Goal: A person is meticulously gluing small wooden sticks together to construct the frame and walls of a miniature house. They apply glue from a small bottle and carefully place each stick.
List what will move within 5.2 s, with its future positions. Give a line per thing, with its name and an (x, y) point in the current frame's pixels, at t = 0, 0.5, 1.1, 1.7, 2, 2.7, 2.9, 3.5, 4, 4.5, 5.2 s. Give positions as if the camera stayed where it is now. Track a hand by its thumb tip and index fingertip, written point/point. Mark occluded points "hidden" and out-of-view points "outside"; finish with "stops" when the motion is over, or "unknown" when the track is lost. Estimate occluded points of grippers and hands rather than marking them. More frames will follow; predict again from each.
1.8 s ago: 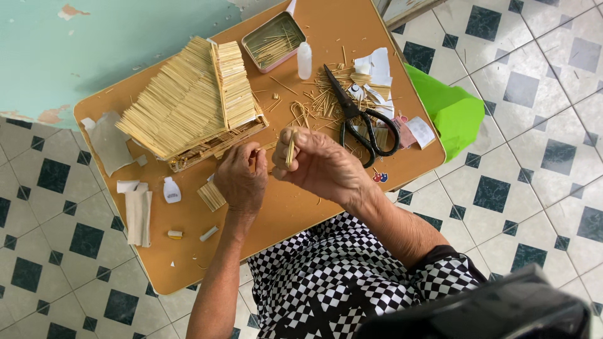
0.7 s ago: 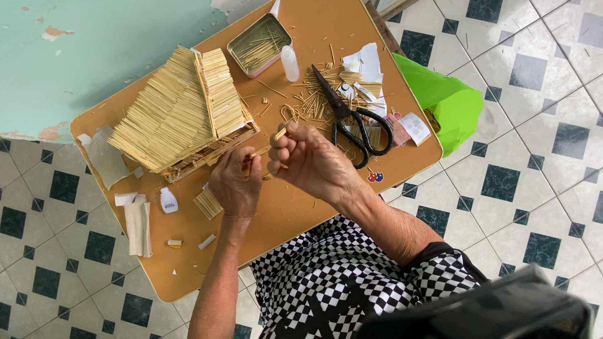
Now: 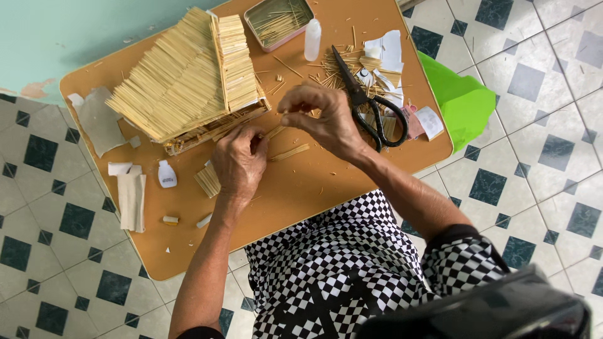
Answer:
right hand: (273, 125)/(278, 112) (266, 128)/(271, 119) (270, 124)/(275, 117) (269, 121)/(273, 115) (267, 121)/(271, 116) (274, 125)/(278, 121) (274, 124)/(278, 121) (272, 122)/(280, 120) (273, 121)/(280, 118) (271, 123)/(278, 123) (276, 127)/(281, 127)

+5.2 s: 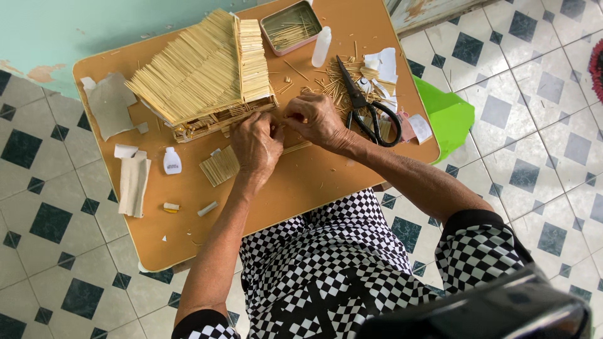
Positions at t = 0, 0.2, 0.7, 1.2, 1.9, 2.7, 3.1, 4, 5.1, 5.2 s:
left hand: (281, 129)/(275, 126) (283, 132)/(275, 126) (273, 135)/(274, 127) (280, 129)/(283, 124) (270, 127)/(271, 124) (283, 125)/(288, 117) (283, 123)/(291, 118) (292, 115)/(290, 115) stops
right hand: (284, 120)/(288, 119) (284, 118)/(290, 118) (285, 119)/(291, 118) (283, 119)/(289, 118) (285, 120)/(288, 118) (286, 117)/(289, 115) (289, 120)/(290, 114) (287, 119)/(295, 117) (378, 139)/(389, 119) (383, 142)/(394, 122)

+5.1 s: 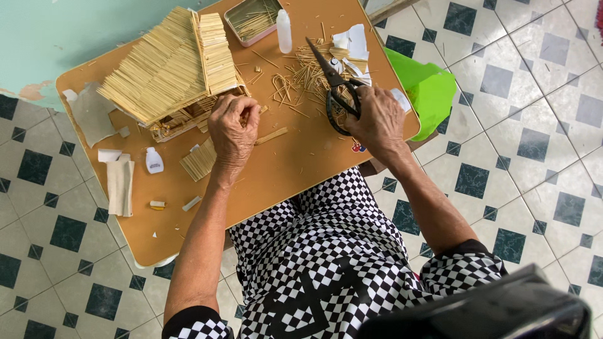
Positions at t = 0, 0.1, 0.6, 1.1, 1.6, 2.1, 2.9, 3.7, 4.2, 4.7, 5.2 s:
black metal scissors: (340, 87) (345, 83) (342, 113) (314, 136) (310, 134) (310, 132) (308, 132) (315, 135) (323, 118) (320, 113) (314, 96)
short bundle of wooden sticks: hidden hidden hidden hidden hidden hidden hidden hidden (228, 109) (241, 129) (254, 138)
left hand: (258, 102)/(254, 105) (259, 104)/(255, 106) (258, 106)/(257, 104) (258, 111)/(257, 104) (257, 113)/(255, 107) (264, 111)/(254, 101) (261, 113)/(258, 109) (255, 104)/(253, 103) (234, 108)/(230, 108) (237, 128)/(239, 123) (247, 139)/(253, 138)
right hand: (351, 119)/(360, 97) (355, 122)/(365, 100) (365, 140)/(363, 117) (331, 156)/(322, 128) (328, 153)/(319, 126) (328, 151)/(319, 125) (324, 153)/(319, 122) (329, 157)/(326, 127) (337, 138)/(336, 115) (337, 130)/(336, 125) (253, 151)/(256, 132)

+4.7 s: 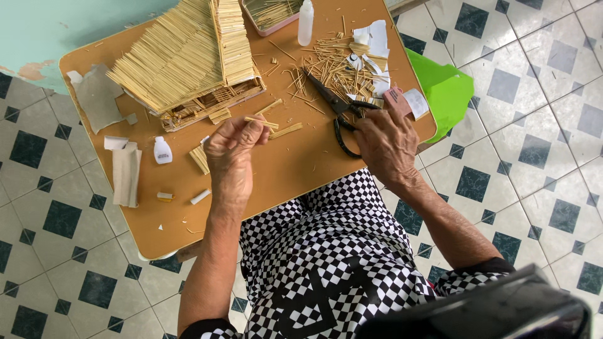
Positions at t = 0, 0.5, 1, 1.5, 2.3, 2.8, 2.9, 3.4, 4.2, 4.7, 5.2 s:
black metal scissors: (343, 110) (353, 93) stops
short bundle of wooden sticks: (263, 122) (279, 133) (292, 130) (303, 129) (301, 133) (323, 114) (320, 112) (313, 109) (273, 103) hidden hidden
left hand: (259, 121)/(260, 116) (270, 133)/(277, 132) (297, 145)/(291, 135) (308, 141)/(298, 134) (285, 144)/(287, 138) (259, 127)/(267, 129) (270, 120)/(273, 125) (270, 116)/(268, 126) (255, 118)/(256, 109) (251, 119)/(255, 110) (263, 129)/(255, 110)
right hand: (358, 128)/(358, 123) (279, 147)/(283, 127) (296, 124)/(289, 122) (300, 120)/(290, 124) (298, 136)/(300, 137) (319, 117)/(325, 118) (317, 114)/(323, 113) (308, 110)/(314, 110) (274, 103)/(274, 98) stops

